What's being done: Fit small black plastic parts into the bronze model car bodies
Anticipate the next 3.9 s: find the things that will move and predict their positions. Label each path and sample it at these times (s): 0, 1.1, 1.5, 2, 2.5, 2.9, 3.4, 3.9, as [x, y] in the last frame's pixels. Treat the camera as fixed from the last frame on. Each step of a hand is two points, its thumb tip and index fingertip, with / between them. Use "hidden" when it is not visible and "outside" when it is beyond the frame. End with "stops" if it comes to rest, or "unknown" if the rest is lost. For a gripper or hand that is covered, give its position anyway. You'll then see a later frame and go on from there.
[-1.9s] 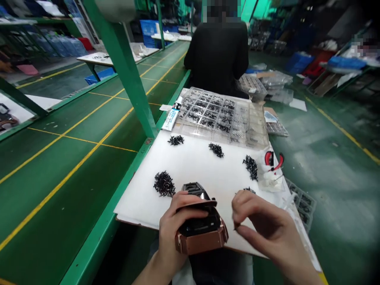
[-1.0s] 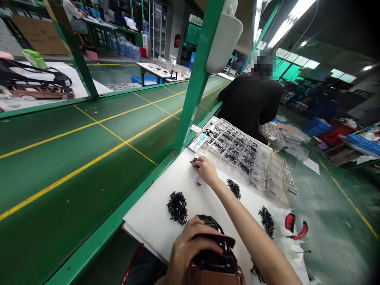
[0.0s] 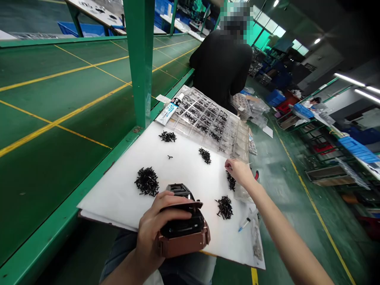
bronze model car body: [183, 223] [193, 230] [198, 232] [199, 232] [203, 234] [204, 236] [203, 236] [201, 239]
small black plastic part: hidden [227, 217] [224, 237] [226, 239] [229, 246] hidden hidden hidden
left hand: [186, 221]/[189, 219] [197, 229]/[201, 227] [205, 231]/[208, 224] [206, 232]/[210, 228] [207, 231]/[215, 228] [209, 238]/[216, 229] [206, 239]/[216, 229] [207, 245]/[215, 232]
right hand: [223, 169]/[224, 169] [227, 218]/[229, 218] [226, 242]/[224, 241] [229, 242]/[227, 242] [231, 245]/[230, 250] [231, 250]/[228, 246] [230, 253]/[229, 260] [228, 254]/[221, 257]

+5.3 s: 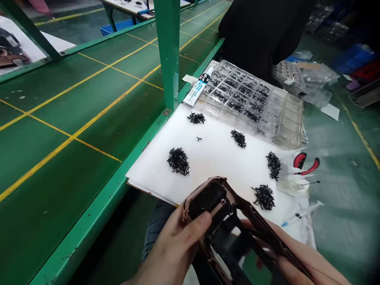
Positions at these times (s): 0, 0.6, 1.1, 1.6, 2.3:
bronze model car body: [235, 234] [236, 223] [237, 214] [216, 224] [215, 189]
small black T-shaped plastic part: [199, 139] [199, 139] [199, 139] [199, 139] [204, 119]

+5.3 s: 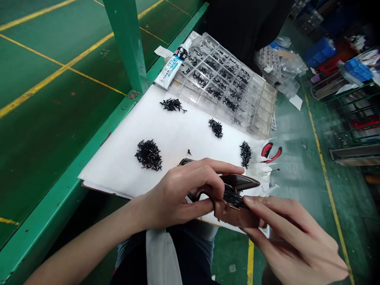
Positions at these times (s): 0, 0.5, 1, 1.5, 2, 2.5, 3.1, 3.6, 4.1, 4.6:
bronze model car body: [226, 196] [223, 195] [201, 208] [190, 224] [204, 218] [216, 216] [212, 214] [210, 213] [210, 216] [207, 216]
small black plastic part: [189, 151] [189, 151] [189, 151] [188, 151] [225, 165] [260, 250] [242, 254] [243, 254] [240, 259] [237, 260]
left hand: [218, 200]/[219, 207] [223, 202]/[218, 202] [193, 216]/[207, 209] [186, 234]/[200, 221] [206, 229]/[221, 225] [220, 223]/[231, 220] [228, 230]/[232, 227] [234, 237]/[235, 229] [227, 234]/[234, 232] [230, 238]/[232, 234]

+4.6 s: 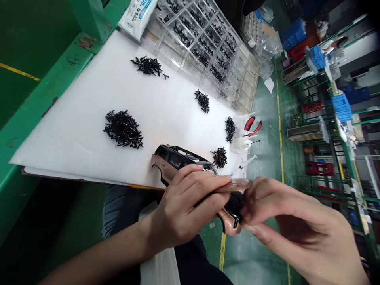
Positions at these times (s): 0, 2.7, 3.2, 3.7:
bronze model car body: [201, 187] outside outside [162, 241]

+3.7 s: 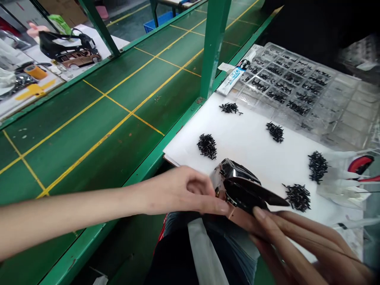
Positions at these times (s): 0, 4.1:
bronze model car body: [242, 196] [275, 193]
left hand: [241, 223]/[215, 213] [241, 167]/[232, 147]
right hand: [254, 230]/[248, 220] [336, 210]/[261, 197]

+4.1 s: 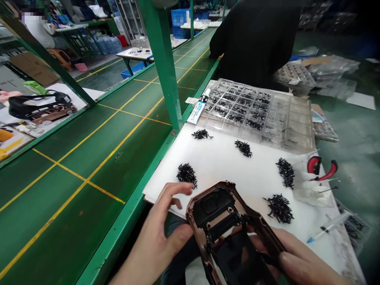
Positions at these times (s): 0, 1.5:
bronze model car body: [233, 237] [222, 259]
left hand: [194, 221]/[194, 190] [227, 262]/[213, 184]

